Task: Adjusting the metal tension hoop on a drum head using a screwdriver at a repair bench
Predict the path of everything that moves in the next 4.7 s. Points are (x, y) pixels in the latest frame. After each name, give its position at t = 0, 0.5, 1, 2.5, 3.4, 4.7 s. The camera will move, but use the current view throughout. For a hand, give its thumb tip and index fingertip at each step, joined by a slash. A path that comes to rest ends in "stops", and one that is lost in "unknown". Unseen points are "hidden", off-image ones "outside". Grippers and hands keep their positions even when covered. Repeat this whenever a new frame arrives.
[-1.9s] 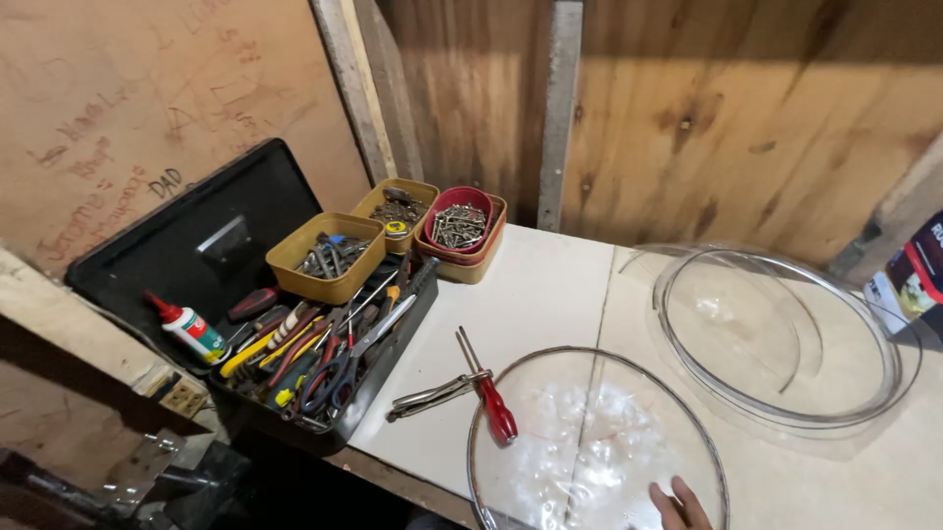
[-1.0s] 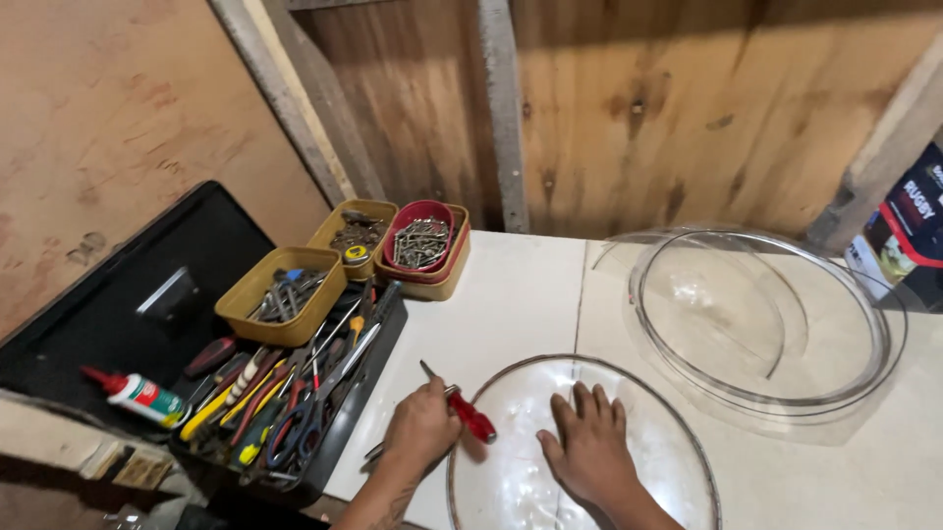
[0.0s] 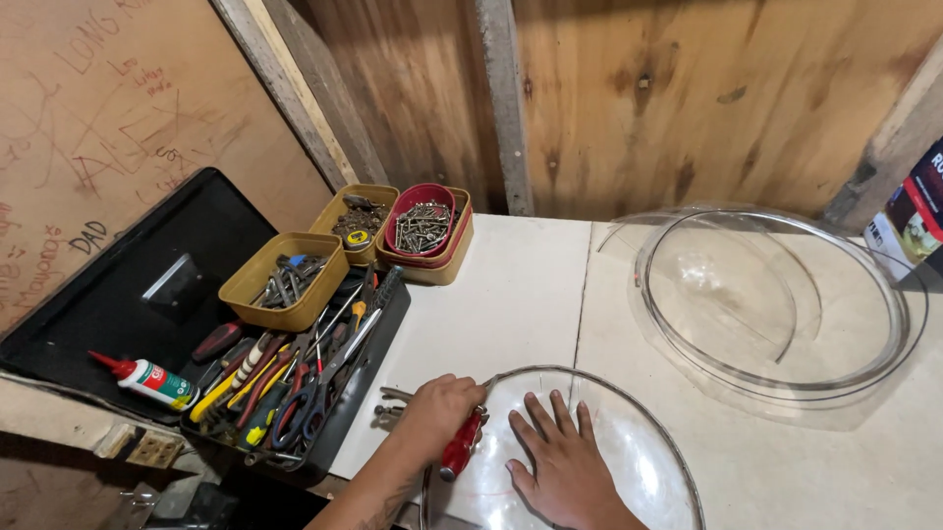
red screwdriver clamped in locking pliers: (470, 423) (471, 421) (478, 416) (478, 404) (483, 418) (489, 414)
left hand: (467, 416)/(476, 408) (467, 402)/(476, 405) (471, 404)/(476, 406) (483, 404)/(481, 401) (480, 402)/(482, 403) (488, 400)/(489, 401)

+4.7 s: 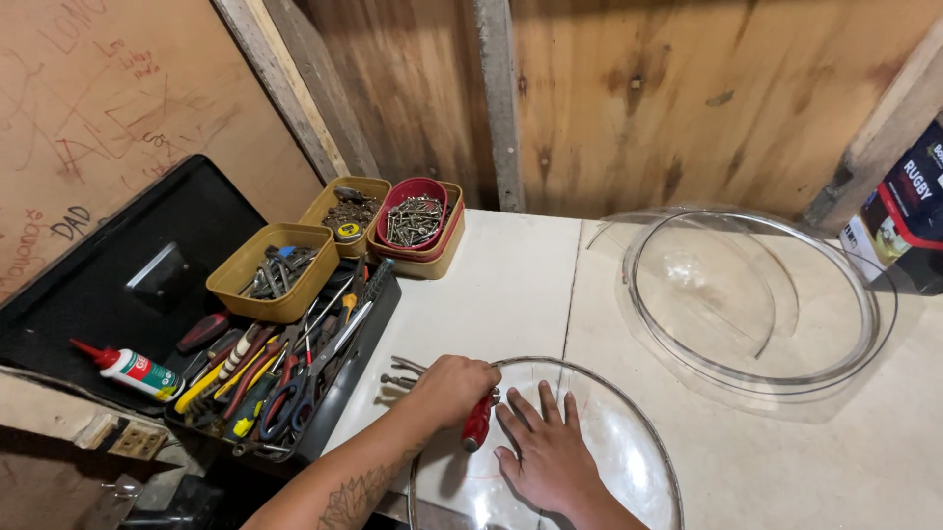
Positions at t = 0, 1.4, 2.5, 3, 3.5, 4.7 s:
red screwdriver clamped in locking pliers: (480, 405) (487, 401) (487, 389) (489, 387) (491, 390) (478, 399)

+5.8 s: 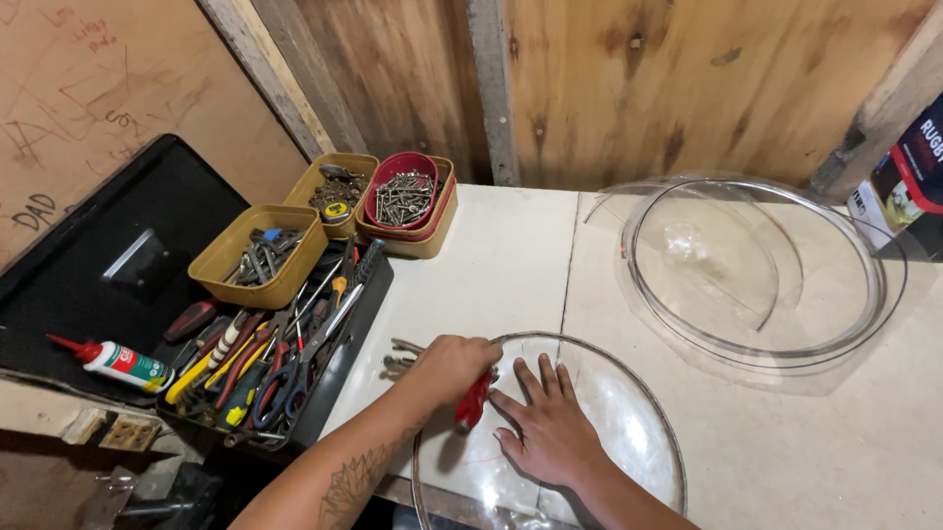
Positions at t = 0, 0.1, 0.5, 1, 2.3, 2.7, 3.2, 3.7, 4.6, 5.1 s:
left hand: (482, 375)/(482, 368) (489, 375)/(487, 368) (487, 377)/(484, 364) (481, 367)/(485, 362) (467, 387)/(471, 384) (466, 383)/(472, 380) (465, 379)/(472, 378) (479, 384)/(482, 381) stops
right hand: (495, 433)/(491, 393) (494, 433)/(490, 394) (494, 430)/(489, 388) (494, 430)/(489, 391) (499, 446)/(507, 380) (491, 450)/(501, 387) stops

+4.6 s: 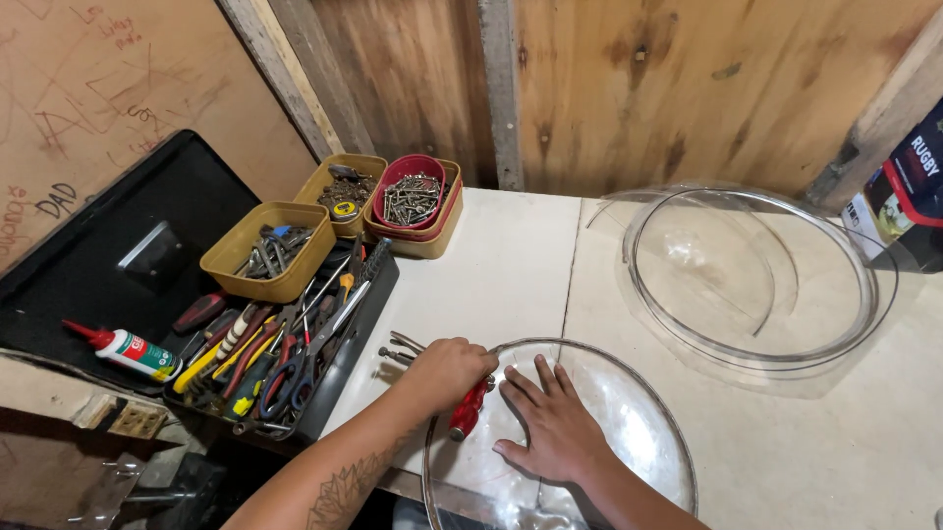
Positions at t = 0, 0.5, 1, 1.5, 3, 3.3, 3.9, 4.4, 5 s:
red screwdriver clamped in locking pliers: (474, 395) (479, 384) (482, 381) (486, 380) (497, 381) (497, 389) (498, 401) (498, 415) (503, 393)
left hand: (477, 375)/(479, 375) (476, 378)/(483, 370) (476, 384)/(485, 370) (477, 381)/(486, 368) (498, 372)/(498, 366) (503, 372)/(502, 368) stops

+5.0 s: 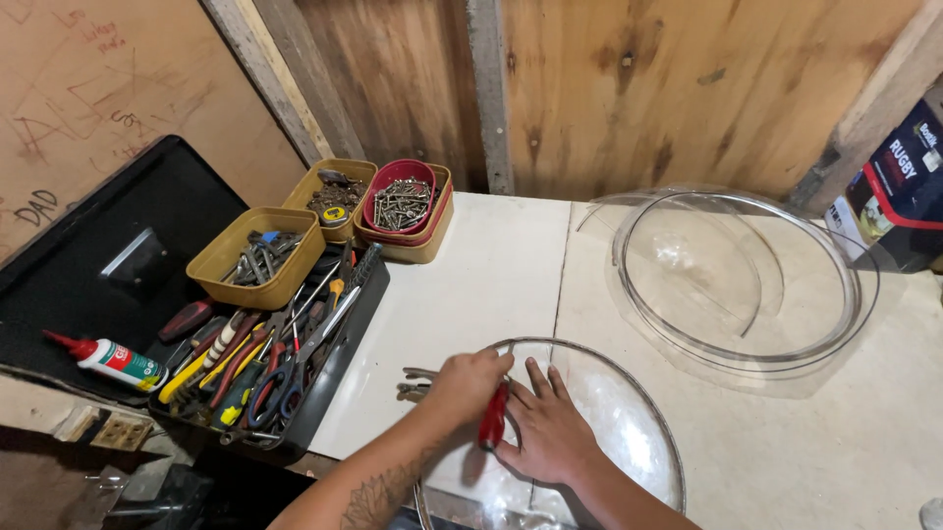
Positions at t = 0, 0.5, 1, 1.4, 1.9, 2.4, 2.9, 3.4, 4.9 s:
red screwdriver clamped in locking pliers: (495, 399) (480, 394) (489, 386) (483, 392) (483, 389) (492, 388) (496, 389) (494, 388) (420, 413)
left hand: (498, 385)/(498, 377) (484, 382)/(485, 377) (491, 378)/(490, 371) (493, 376)/(491, 371) (492, 379)/(492, 371) (496, 375)/(497, 370) (502, 372)/(505, 366) (501, 374)/(504, 367) (438, 423)/(423, 402)

